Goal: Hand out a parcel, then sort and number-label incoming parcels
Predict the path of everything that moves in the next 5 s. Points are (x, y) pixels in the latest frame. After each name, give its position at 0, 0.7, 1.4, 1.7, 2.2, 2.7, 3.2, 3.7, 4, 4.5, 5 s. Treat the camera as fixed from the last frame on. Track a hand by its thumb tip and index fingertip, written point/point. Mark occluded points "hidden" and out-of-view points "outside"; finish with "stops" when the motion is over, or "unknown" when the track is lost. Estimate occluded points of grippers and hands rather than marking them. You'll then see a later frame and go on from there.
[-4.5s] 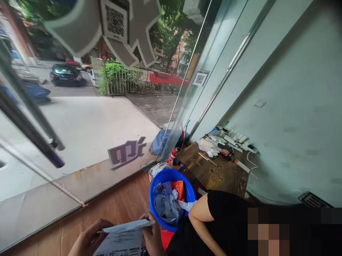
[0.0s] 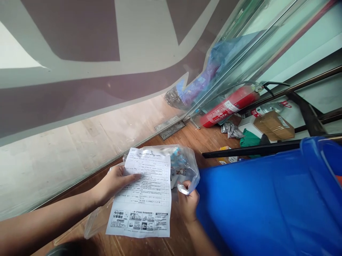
printed white paper slip: (142, 192) (143, 191) (141, 195) (142, 192) (127, 207) (133, 196) (138, 185) (142, 199) (142, 204) (140, 204) (149, 216)
clear plastic shopping bag: (179, 169) (182, 175) (158, 179) (161, 176) (163, 174) (168, 183) stops
clear pack of blue-wrapped eggs: (179, 161) (179, 161) (159, 167) (163, 172) (173, 205) (139, 254) (127, 244) (125, 250) stops
left hand: (145, 175)/(142, 177) (145, 174)/(142, 174) (134, 193)/(137, 189) (135, 191)/(140, 180) (114, 198)/(135, 175) unknown
right hand: (178, 183)/(179, 190) (181, 225)/(183, 228) (174, 155)/(180, 153) (176, 166)/(179, 161) (194, 224)/(194, 193) outside/(161, 237) (153, 231)/(157, 217) (159, 192)/(155, 187) (159, 193)/(154, 188) (162, 192)/(157, 191) (182, 186)/(164, 189)

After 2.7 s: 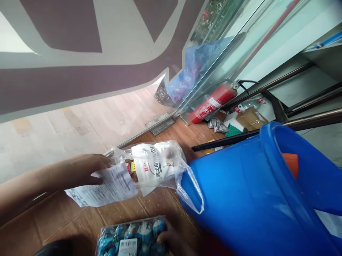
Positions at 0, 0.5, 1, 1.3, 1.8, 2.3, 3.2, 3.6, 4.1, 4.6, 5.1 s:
printed white paper slip: (124, 184) (129, 175) (132, 186) (132, 190) (131, 191) (139, 200) (63, 195) (72, 202) (122, 198) (128, 191) (127, 198)
clear plastic shopping bag: (155, 168) (155, 168) (155, 168) (155, 168) (155, 168) (155, 168) (147, 157) (144, 166) (155, 158) stops
clear pack of blue-wrapped eggs: (131, 239) (119, 232) (117, 236) stops
tea bottle with white label and black cap: hidden hidden hidden hidden hidden hidden (147, 163) (146, 169) (150, 167) (154, 164) (162, 178)
white printed food pouch: (158, 164) (158, 164) (158, 164) (158, 164) (158, 164) (158, 164) (163, 140) (163, 152) stops
right hand: (158, 242)/(153, 223) (145, 218)/(148, 206) (148, 177)/(145, 175) (147, 179)/(144, 177) (150, 178)/(147, 179) (169, 172)/(154, 177) (169, 149)/(163, 146) (144, 177)/(142, 180) unknown

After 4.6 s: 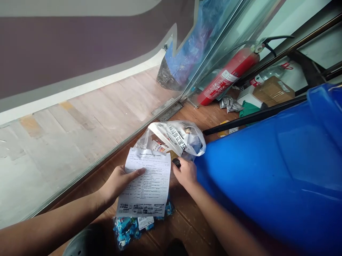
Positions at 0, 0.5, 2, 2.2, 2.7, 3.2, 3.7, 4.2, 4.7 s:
printed white paper slip: (145, 182) (145, 188) (148, 215) (155, 203) (151, 206) (138, 190) (139, 193) stops
tea bottle with white label and black cap: (167, 153) (179, 166) (196, 187) (194, 187) (191, 188) (191, 181) (188, 175) (187, 173) (187, 173)
left hand: (149, 167)/(144, 172) (140, 190)/(138, 190) (149, 198)/(144, 198) (155, 196)/(149, 194) (155, 192)/(154, 184) (144, 176)/(138, 172) (146, 178)/(140, 176) (147, 180)/(139, 173) (146, 180)/(138, 176)
right hand: (172, 162)/(175, 167) (201, 159)/(209, 170) (206, 175)/(215, 184) (197, 181)/(208, 190) (194, 187)/(202, 193) (199, 173)/(206, 180) (196, 163)/(201, 165) (196, 157)/(202, 159) (196, 158)/(201, 158)

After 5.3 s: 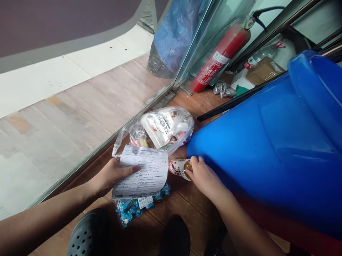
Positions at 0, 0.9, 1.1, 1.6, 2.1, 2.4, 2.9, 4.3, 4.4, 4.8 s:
printed white paper slip: (142, 172) (140, 173) (140, 178) (111, 158) (105, 150) (103, 148) (140, 156) (131, 168) stops
dark green food packet in clear wrap: hidden hidden hidden hidden hidden (140, 139) (157, 132) (156, 195) stops
left hand: (142, 166)/(141, 162) (141, 165)/(139, 163) (140, 170)/(137, 169) (134, 163)/(137, 165) (125, 155)/(128, 159) (122, 157)/(124, 159) (131, 161)/(130, 158) (132, 165)/(132, 161) stops
right hand: (189, 169)/(191, 166) (157, 168)/(156, 168) (158, 170)/(159, 170) (159, 156)/(152, 157) (136, 139)/(138, 128) (139, 143)/(139, 135) (159, 129)/(163, 126) (157, 186)/(160, 184) (159, 186)/(162, 184) (159, 188)/(164, 181)

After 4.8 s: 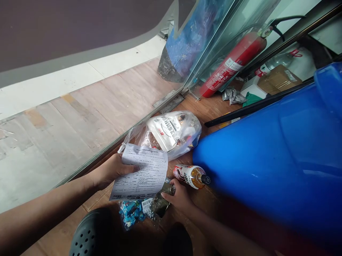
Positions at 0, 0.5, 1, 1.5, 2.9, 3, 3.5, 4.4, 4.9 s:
printed white paper slip: (141, 172) (142, 172) (146, 174) (145, 174) (140, 172) (141, 171) (144, 177) (143, 163) (144, 160)
left hand: (143, 169)/(143, 163) (142, 170)/(142, 164) (146, 172)/(143, 165) (145, 171)/(141, 166) (137, 170)/(137, 166) (136, 170)/(137, 167) (131, 175)/(136, 177) (142, 159)/(142, 158) (144, 159)/(145, 156)
right hand: (164, 193)/(169, 186) (169, 178)/(167, 179) (164, 174)/(166, 178) (161, 174)/(164, 176) (168, 145)/(167, 145) (169, 145)/(168, 146) (170, 142)/(169, 144) (172, 146)/(166, 131) (172, 147)/(166, 134)

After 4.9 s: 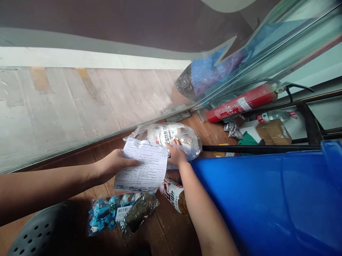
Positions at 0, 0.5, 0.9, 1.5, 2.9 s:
printed white paper slip: (142, 166) (141, 165) (142, 165) (141, 165) (124, 153)
white printed food pouch: (171, 139) (171, 138) (171, 139) (171, 139) (178, 129)
left hand: (144, 165)/(142, 161) (141, 164)/(141, 160) (142, 168)/(142, 161) (142, 165)/(142, 160) (133, 157)/(138, 163)
right hand: (166, 158)/(165, 143) (167, 158)/(165, 143) (165, 157)/(165, 144) (166, 157)/(165, 144) (188, 136)/(183, 134)

